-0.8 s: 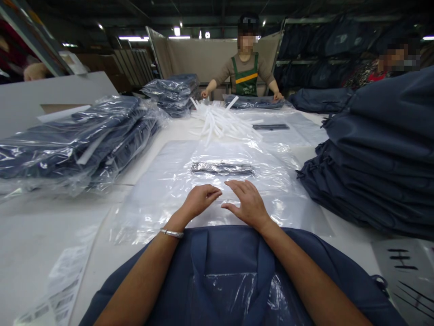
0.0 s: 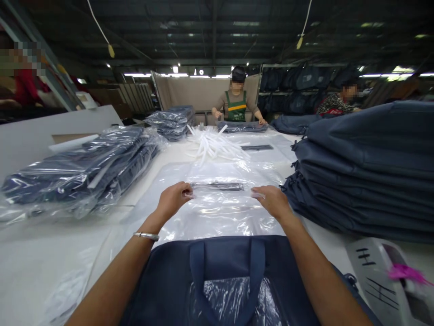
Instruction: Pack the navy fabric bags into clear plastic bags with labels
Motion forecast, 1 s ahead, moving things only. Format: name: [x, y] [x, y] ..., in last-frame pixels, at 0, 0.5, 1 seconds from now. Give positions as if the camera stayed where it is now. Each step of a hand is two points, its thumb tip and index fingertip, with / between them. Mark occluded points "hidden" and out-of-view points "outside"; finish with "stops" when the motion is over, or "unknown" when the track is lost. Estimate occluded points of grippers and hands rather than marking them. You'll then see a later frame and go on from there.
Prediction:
left hand: [194, 197]/[191, 196] [202, 207]/[201, 209] [204, 207]/[203, 207]
right hand: [255, 197]/[252, 190] [242, 211]/[244, 207] [230, 207]/[226, 206]

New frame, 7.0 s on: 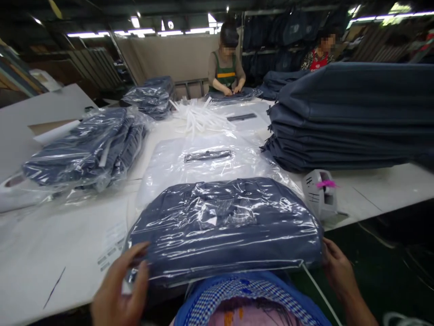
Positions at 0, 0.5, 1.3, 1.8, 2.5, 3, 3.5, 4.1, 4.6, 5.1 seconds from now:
navy fabric bag with handles: [224, 228] [215, 235] [201, 199] [204, 198] [212, 207] [206, 201] [205, 200] [226, 201] [222, 198] [213, 196]
clear plastic bag: [224, 230] [213, 234] [200, 195] [203, 196] [210, 208] [206, 205] [207, 206] [225, 214] [221, 209] [216, 217]
right hand: [316, 244]/[315, 236] [274, 280]/[267, 261] [262, 206]/[263, 204] [265, 204]/[262, 201] [274, 218]/[276, 217] [300, 222]/[320, 208] [276, 260]/[268, 245] [198, 229]/[190, 238] [192, 206]/[184, 206] [209, 231]/[206, 224]

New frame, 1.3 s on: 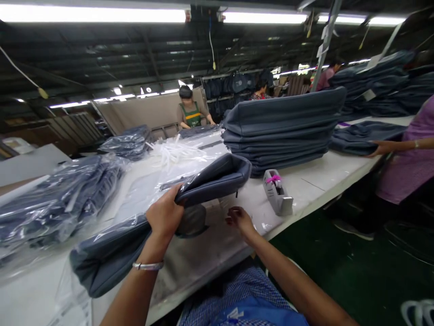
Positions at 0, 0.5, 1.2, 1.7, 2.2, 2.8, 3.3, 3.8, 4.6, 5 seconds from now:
navy fabric bag with handles: [166, 213] [171, 213] [183, 223] [178, 219] [178, 219] [194, 213] [191, 212] [185, 212] stops
clear plastic bag: [170, 213] [173, 214] [184, 225] [178, 223] [179, 224] [193, 224] [187, 219] [186, 229] [194, 233] [199, 223]
left hand: [186, 194]/[181, 183] [182, 200]/[181, 186] [197, 231]/[206, 211] [195, 236]/[204, 212] [200, 234]/[209, 212] unknown
right hand: [227, 210]/[230, 209] [228, 206]/[228, 206] [241, 219]/[245, 218] [256, 213]/[268, 197] [245, 255]/[234, 242] [167, 244]/[163, 261] [160, 222]/[154, 227] [176, 242]/[177, 240] [271, 211]/[276, 206] unknown

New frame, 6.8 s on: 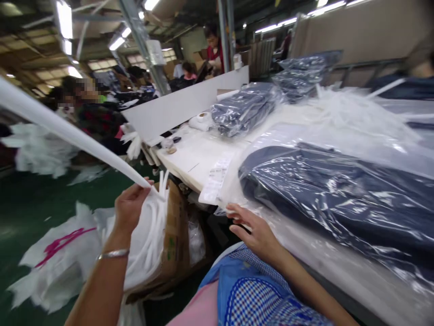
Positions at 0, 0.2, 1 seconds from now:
clear plastic bag: [339, 216] [339, 216] [324, 211]
long white foam strip: [71, 134] [377, 156] outside
left hand: [154, 189]/[152, 183] [238, 221]/[242, 211] [324, 203]/[340, 200]
right hand: [232, 228]/[230, 205] [295, 218]/[307, 177] outside

